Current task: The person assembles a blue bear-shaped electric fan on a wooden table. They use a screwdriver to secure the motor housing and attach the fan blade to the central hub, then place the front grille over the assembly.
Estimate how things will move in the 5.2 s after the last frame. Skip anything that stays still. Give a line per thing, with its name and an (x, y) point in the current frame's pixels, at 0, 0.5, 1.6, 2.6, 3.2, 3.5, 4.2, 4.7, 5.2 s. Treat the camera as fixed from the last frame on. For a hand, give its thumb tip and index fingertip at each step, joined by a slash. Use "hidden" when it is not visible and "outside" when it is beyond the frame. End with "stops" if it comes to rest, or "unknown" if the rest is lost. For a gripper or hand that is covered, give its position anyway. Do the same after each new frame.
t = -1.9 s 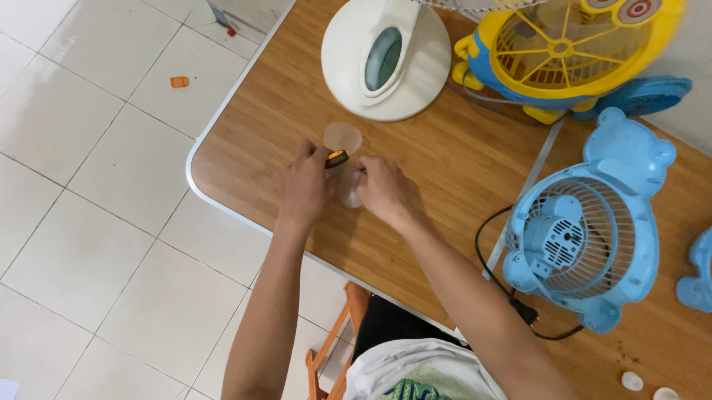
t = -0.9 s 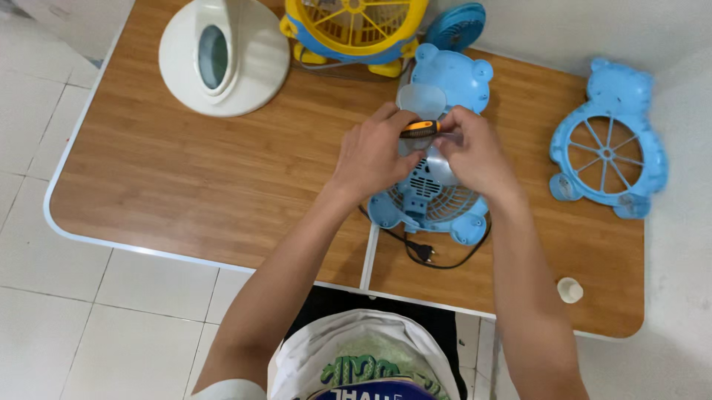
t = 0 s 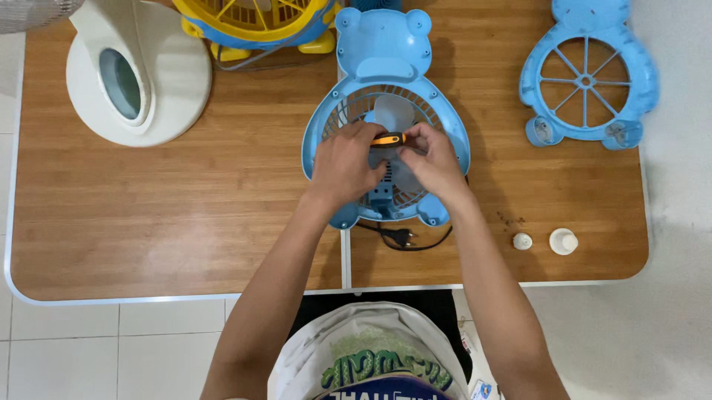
black and orange screwdriver: (386, 140) (385, 139) (378, 129) (383, 128) (384, 127) (386, 123) (376, 150) stops
left hand: (383, 164)/(383, 134) (382, 161)/(381, 133) (385, 150)/(367, 146) (387, 151)/(368, 140) (384, 154)/(368, 141) (384, 151)/(370, 133) (364, 158)/(363, 145) (361, 155)/(359, 145) (368, 159)/(364, 148)
right hand: (398, 150)/(401, 140) (395, 150)/(399, 140) (395, 151)/(401, 135) (399, 154)/(405, 148) (396, 154)/(405, 144) (403, 151)/(412, 149) (384, 179)/(385, 170) (403, 174)/(408, 171) (403, 171)/(408, 157)

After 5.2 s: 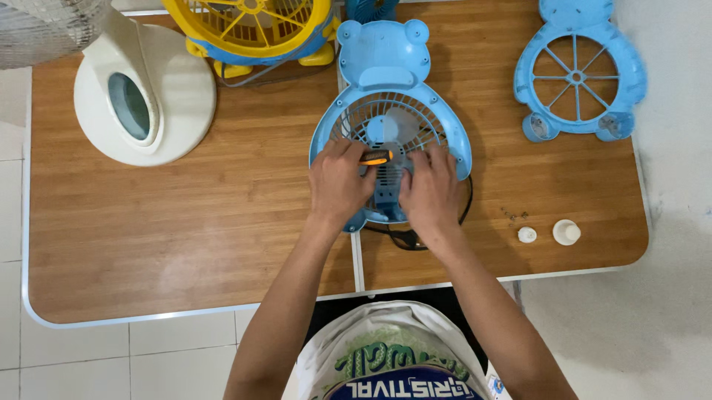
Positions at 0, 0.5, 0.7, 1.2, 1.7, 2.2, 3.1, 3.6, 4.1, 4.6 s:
translucent three-blade fan propeller: (388, 152) (385, 152) (386, 153) (385, 155) (389, 155) (385, 154) (385, 156) (385, 155) (428, 130) (428, 130)
black and orange screwdriver: (375, 158) (370, 167) (369, 169) (370, 164) (372, 169) (369, 169) (365, 167) (364, 169) (350, 172) (338, 163)
blue bear-shaped fan housing with motor: (388, 137) (388, 137) (388, 137) (388, 137) (388, 137) (388, 137) (388, 137) (388, 137) (394, 144) (402, 142)
left hand: (372, 165)/(367, 154) (364, 174)/(360, 154) (365, 173)/(361, 154) (352, 163)/(356, 151) (365, 173)/(365, 153) (365, 172)/(363, 154) (361, 165)/(359, 152) (360, 164)/(358, 152) (347, 160)/(341, 146) (341, 165)/(325, 141)
right hand: (406, 175)/(411, 161) (403, 179)/(406, 176) (381, 189)/(383, 181) (404, 178)/(408, 171) (423, 171)/(411, 151) (392, 193)/(387, 179) (418, 192)/(404, 179) (405, 152)/(386, 138) (446, 169)/(448, 134) (467, 160)/(485, 125)

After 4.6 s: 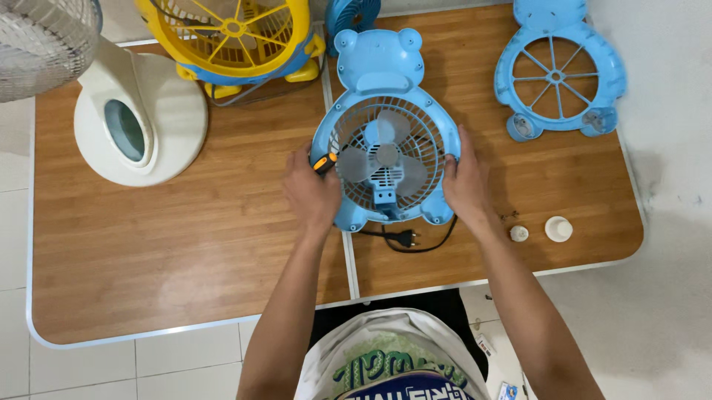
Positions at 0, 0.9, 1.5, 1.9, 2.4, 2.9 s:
black and orange screwdriver: (325, 163) (337, 140) (383, 153) (403, 140) (454, 139) (489, 143)
blue bear-shaped fan housing with motor: (385, 140) (398, 114) (411, 111) stops
left hand: (328, 165)/(312, 143) (348, 142)/(320, 119) (392, 160)/(378, 145) (408, 152)/(396, 125) (456, 149)/(452, 129) (498, 151)/(480, 141)
right hand: (448, 154)/(462, 121) (429, 148)/(445, 115) (414, 162)/(412, 148) (412, 154)/(418, 129) (462, 152)/(462, 133) (513, 155)/(520, 136)

